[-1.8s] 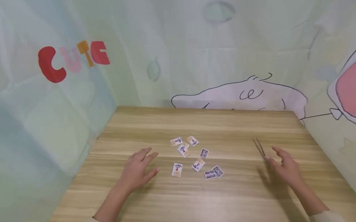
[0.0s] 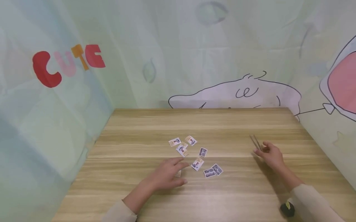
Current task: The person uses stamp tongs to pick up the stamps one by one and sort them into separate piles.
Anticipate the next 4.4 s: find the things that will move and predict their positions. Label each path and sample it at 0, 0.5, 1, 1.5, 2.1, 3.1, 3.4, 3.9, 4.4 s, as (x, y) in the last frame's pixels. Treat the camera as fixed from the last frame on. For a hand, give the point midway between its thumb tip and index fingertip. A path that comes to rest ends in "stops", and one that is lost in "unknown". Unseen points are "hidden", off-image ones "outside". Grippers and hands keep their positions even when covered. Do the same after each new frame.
metal stamp tongs: (259, 148) (259, 148) (259, 147) (259, 147) (259, 146) (260, 146) (259, 148) (255, 149) (245, 151)
left hand: (181, 171) (185, 173) (188, 173) (188, 176) stops
right hand: (251, 145) (250, 146) (250, 146) (250, 146) (252, 147) (254, 147) (253, 148) (249, 149) (239, 151)

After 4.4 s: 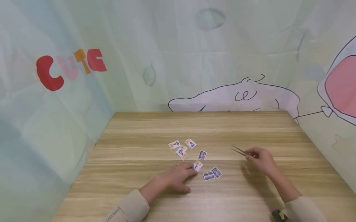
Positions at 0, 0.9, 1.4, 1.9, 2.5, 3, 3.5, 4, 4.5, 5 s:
metal stamp tongs: (244, 154) (230, 158) (226, 160) (219, 163) (213, 162) (210, 163) (210, 162) (210, 161) (215, 160) (220, 157)
orange and white stamp: (197, 166) (197, 166) (197, 166) (196, 166) (197, 166) (197, 166) (196, 166) (196, 165) (199, 162) (203, 155)
left hand: (187, 180) (187, 180) (187, 180) (187, 180) (187, 180) (187, 180) (187, 180) (187, 180) (184, 175) (188, 172)
right hand: (238, 154) (225, 158) (220, 160) (214, 163) (209, 162) (207, 163) (206, 162) (207, 161) (211, 161) (216, 158)

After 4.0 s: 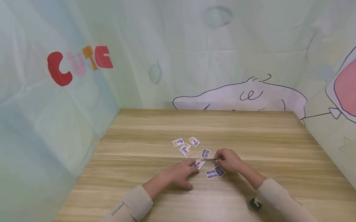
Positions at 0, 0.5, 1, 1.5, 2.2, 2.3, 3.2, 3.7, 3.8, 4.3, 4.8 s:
metal stamp tongs: (213, 159) (218, 159) (223, 156) (229, 153) (236, 147) (238, 147) (250, 147) (258, 146) (260, 146) (266, 145) (270, 144)
orange and white stamp: (199, 163) (202, 160) (206, 154) (213, 149) (220, 142) (222, 142) (234, 140) (243, 138) (245, 138) (250, 137) (254, 136)
left hand: (189, 178) (187, 172) (190, 169) (198, 177) (201, 186) (201, 185) (200, 183) stops
right hand: (210, 160) (214, 160) (219, 156) (224, 153) (231, 148) (232, 148) (244, 148) (252, 147) (254, 147) (259, 146) (263, 146)

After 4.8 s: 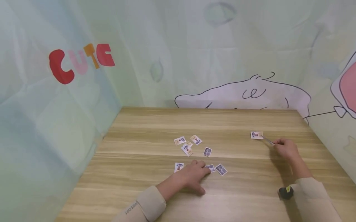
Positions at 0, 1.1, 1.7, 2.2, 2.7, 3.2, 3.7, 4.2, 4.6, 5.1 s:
metal stamp tongs: (273, 143) (278, 147) (272, 147) (265, 147) (255, 152) (243, 157) (234, 165) (228, 168) (225, 168) (224, 167)
right hand: (266, 145) (274, 150) (265, 148) (260, 148) (249, 153) (239, 157) (231, 165) (225, 168) (223, 168) (220, 168)

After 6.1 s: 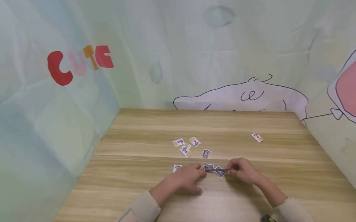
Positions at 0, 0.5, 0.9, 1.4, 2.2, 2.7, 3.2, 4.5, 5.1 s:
metal stamp tongs: (224, 170) (227, 166) (230, 157) (227, 149) (221, 141) (219, 138) (213, 132) (211, 129) (207, 131)
dark purple stamp: (209, 168) (212, 161) (215, 151) (212, 142) (207, 135) (206, 131) (202, 127) (201, 125) (198, 126)
left hand: (197, 182) (193, 172) (193, 167) (187, 161) (183, 158) (186, 153) (189, 152) stops
right hand: (221, 171) (224, 166) (226, 158) (221, 149) (216, 142) (213, 138) (208, 133) (206, 130) (202, 132)

